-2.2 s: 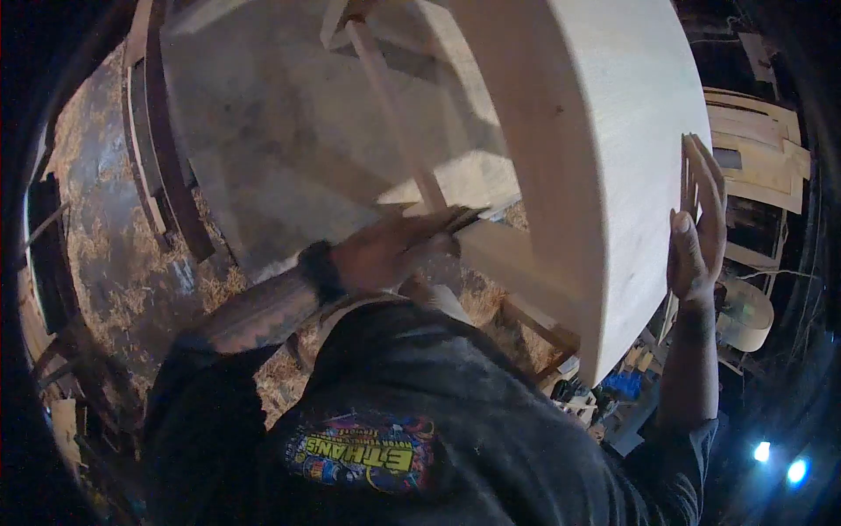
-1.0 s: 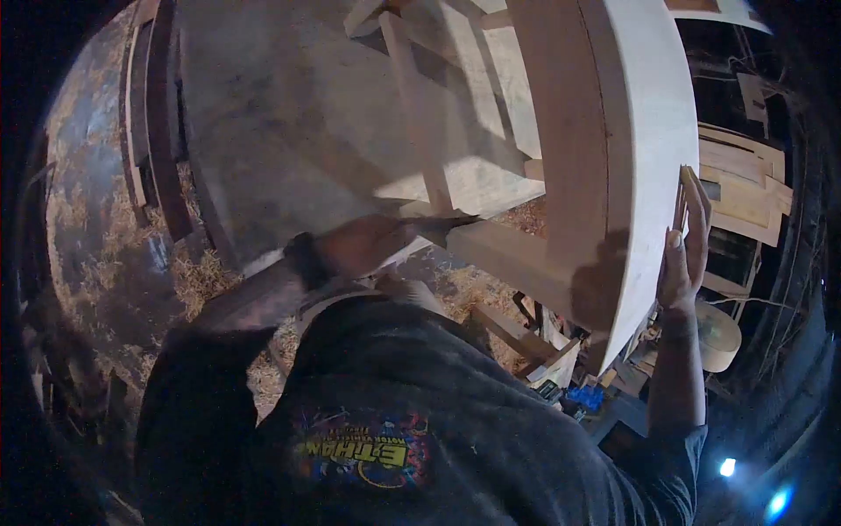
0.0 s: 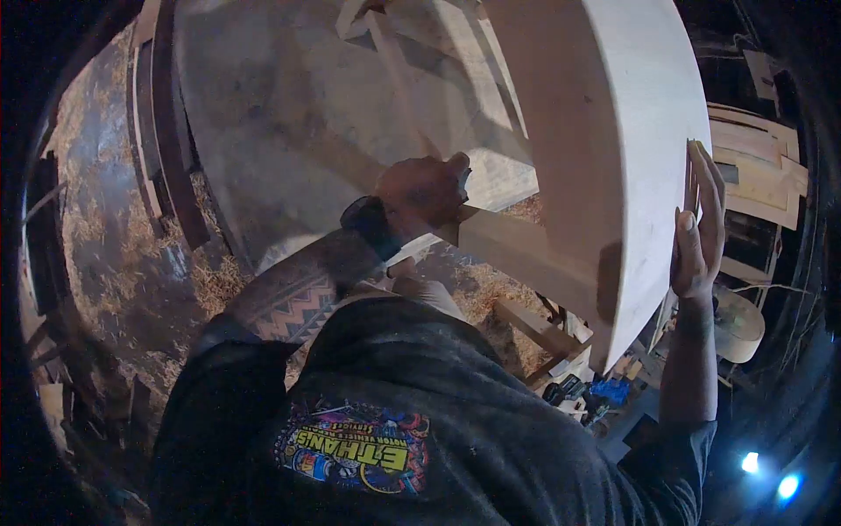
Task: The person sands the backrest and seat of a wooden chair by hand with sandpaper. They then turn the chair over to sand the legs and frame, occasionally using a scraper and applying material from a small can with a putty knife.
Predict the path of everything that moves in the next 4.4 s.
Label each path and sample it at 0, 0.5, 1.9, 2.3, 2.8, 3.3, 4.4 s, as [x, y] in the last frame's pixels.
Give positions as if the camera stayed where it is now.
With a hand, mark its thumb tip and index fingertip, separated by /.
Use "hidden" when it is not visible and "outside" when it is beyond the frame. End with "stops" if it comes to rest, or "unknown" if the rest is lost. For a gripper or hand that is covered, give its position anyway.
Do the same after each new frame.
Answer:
folded gray sandpaper: [460, 178] [456, 183] [551, 264] [538, 256] [533, 241] [577, 258] [547, 254]
left hand: [471, 204]/[457, 171] [466, 210]/[450, 186] [530, 273]/[553, 253] [544, 269]/[567, 247] [520, 258]/[537, 236] [550, 275]/[569, 249] [540, 276]/[558, 240]

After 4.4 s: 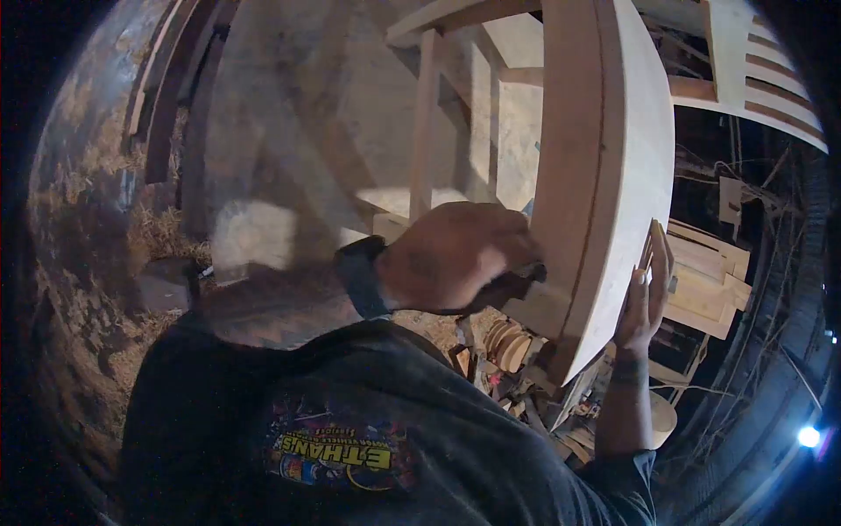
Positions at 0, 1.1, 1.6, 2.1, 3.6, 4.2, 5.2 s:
unfinished wooden chair: [628, 158] [628, 158] [628, 158] [628, 158] [721, 54] [705, 27] [669, 20]
folded gray sandpaper: [528, 272] [448, 244] [381, 219] [522, 372] [576, 290] [592, 248] [617, 165]
left hand: [516, 291]/[542, 261] [444, 253]/[473, 239] [374, 226]/[391, 212] [522, 379]/[519, 360] [763, 155]/[765, 98] [757, 88]/[751, 39] [753, 92]/[759, 73]
right hand: [637, 270]/[656, 226] [642, 277]/[668, 234] [671, 297]/[686, 274] [522, 388]/[527, 363] [580, 292]/[580, 283] [599, 240]/[593, 232] [623, 155]/[620, 149]

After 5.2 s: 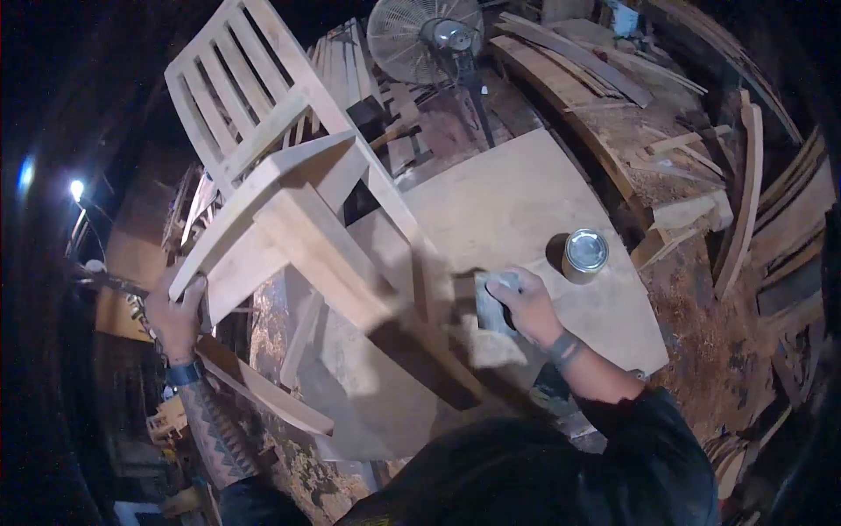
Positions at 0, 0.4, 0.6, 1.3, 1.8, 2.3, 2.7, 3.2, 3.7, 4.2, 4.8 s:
unfinished wooden chair: [289, 191] [284, 209] [281, 214] [285, 218] [291, 223] [294, 216] [290, 217] [291, 238] [296, 236] [291, 224] [282, 205]
folded gray sandpaper: [494, 302] [373, 143] [363, 148] [411, 219] [404, 224] [396, 228] [388, 222] [466, 264] [491, 373] [485, 378] [482, 368]
left hand: [199, 282]/[188, 266] [198, 300]/[186, 275] [200, 299]/[188, 275] [204, 297]/[189, 273] [205, 304]/[189, 277] [198, 308]/[185, 282] [199, 310]/[185, 285] [199, 324]/[187, 301] [195, 322]/[182, 301] [199, 291]/[185, 274] [205, 274]/[194, 261]
right hand: [489, 284]/[491, 275] [375, 149]/[377, 143] [360, 149]/[364, 143] [418, 222]/[418, 218] [409, 230]/[411, 227] [408, 233]/[409, 232] [404, 233]/[405, 230] [463, 266]/[459, 263] [481, 389]/[474, 386] [475, 397]/[454, 369] [478, 374]/[476, 379]

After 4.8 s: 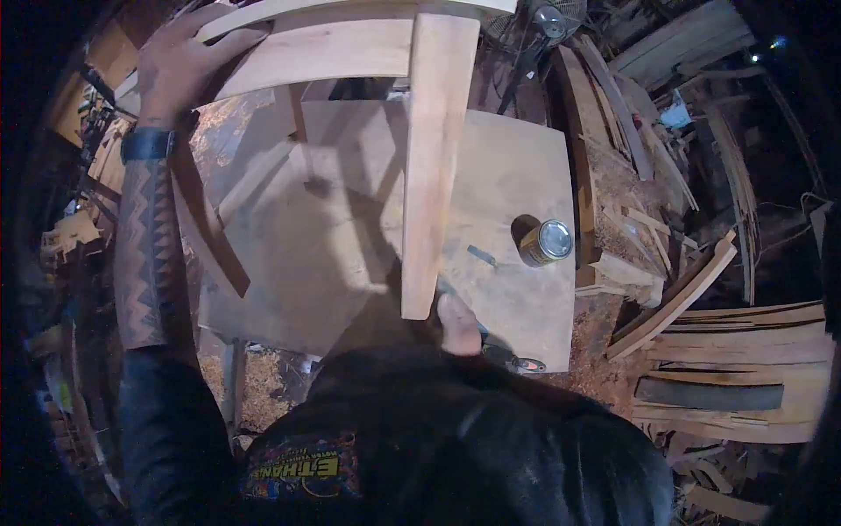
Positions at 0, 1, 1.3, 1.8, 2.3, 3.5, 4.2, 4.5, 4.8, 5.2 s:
unfinished wooden chair: [348, 33] [307, 80] [271, 83] [247, 96] [244, 102] [243, 111] [269, 92] [268, 91] [251, 66] [256, 49]
folded gray sandpaper: [444, 292] [253, 12] [302, 227] [390, 255] [387, 262] [401, 239] [396, 283] [404, 203] [390, 278] [395, 164]
left hand: [241, 36]/[234, 18] [134, 74]/[163, 74] [287, 254]/[282, 228] [395, 256]/[406, 247] [388, 252]/[409, 242] [391, 233]/[410, 233] [391, 283]/[402, 281] [398, 228]/[410, 203] [399, 287]/[400, 242] [401, 190]/[408, 157]
right hand: [439, 296]/[431, 301] outside outside outside [275, 6]/[336, 4] [288, 9]/[341, 17] outside outside outside outside

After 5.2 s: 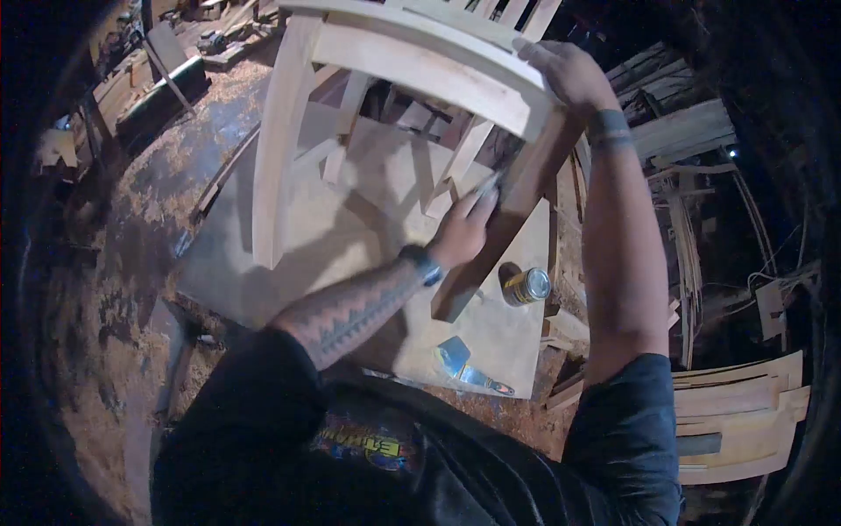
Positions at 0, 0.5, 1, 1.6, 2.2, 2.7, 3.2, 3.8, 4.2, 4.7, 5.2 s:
unfinished wooden chair: [420, 53] [435, 59] [438, 57] [463, 54] [446, 48] [450, 42] [463, 40] [463, 46] [465, 44] [442, 39] [428, 39]
folded gray sandpaper: [493, 187] [498, 212] [392, 246] [498, 94] [523, 94] [519, 79] [487, 69] [516, 86] [500, 72] [482, 71] [506, 82]
left hand: [494, 205]/[500, 185] [500, 247]/[519, 223] [393, 232]/[384, 216] [503, 122]/[523, 106] [520, 114]/[541, 94] [512, 103]/[529, 83] [506, 101]/[523, 82] [510, 106]/[523, 91] [502, 100]/[515, 79] [490, 93]/[501, 75] [509, 105]/[517, 92]
right hand: [520, 47]/[526, 57] [522, 46]/[525, 57] [531, 30]/[518, 54] [531, 37]/[516, 56] [530, 25]/[521, 47] [525, 25]/[514, 46] [529, 28]/[524, 48] [525, 37]/[516, 47] stops

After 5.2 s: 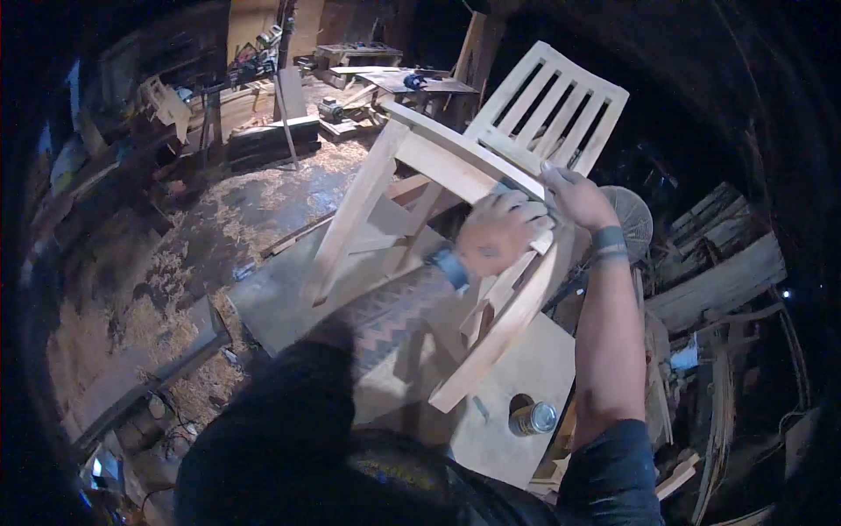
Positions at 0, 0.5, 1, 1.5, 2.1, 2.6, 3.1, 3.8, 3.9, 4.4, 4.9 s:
unfinished wooden chair: [473, 164] [473, 170] [476, 176] [477, 170] [499, 201] [528, 220] [514, 215] [513, 208] [512, 209] [514, 215] [494, 204]
folded gray sandpaper: [515, 204] [479, 224] [403, 145] [453, 172] [401, 320] [377, 376] stops
small yellow metal can: [534, 418] [534, 418] [534, 418] [534, 418] [534, 418] [534, 418] [539, 413] [532, 421] [529, 422] [520, 421] [515, 423]
left hand: [523, 227]/[533, 216] [471, 218]/[484, 196] [454, 182]/[463, 151] [469, 196]/[488, 166] [421, 346]/[440, 333] [496, 163]/[483, 152] [490, 170]/[484, 155] [487, 168]/[479, 149] [485, 163]/[478, 148] [501, 168]/[473, 163] [501, 167]/[474, 162]
right hand: [545, 165]/[547, 179] [545, 164]/[545, 176] [547, 170]/[548, 182] [550, 168]/[548, 176] [543, 171]/[547, 182] [619, 254]/[618, 251] [532, 412]/[553, 401] [527, 421]/[551, 411] [527, 416]/[550, 409] [520, 425]/[529, 398] [521, 414]/[543, 403]

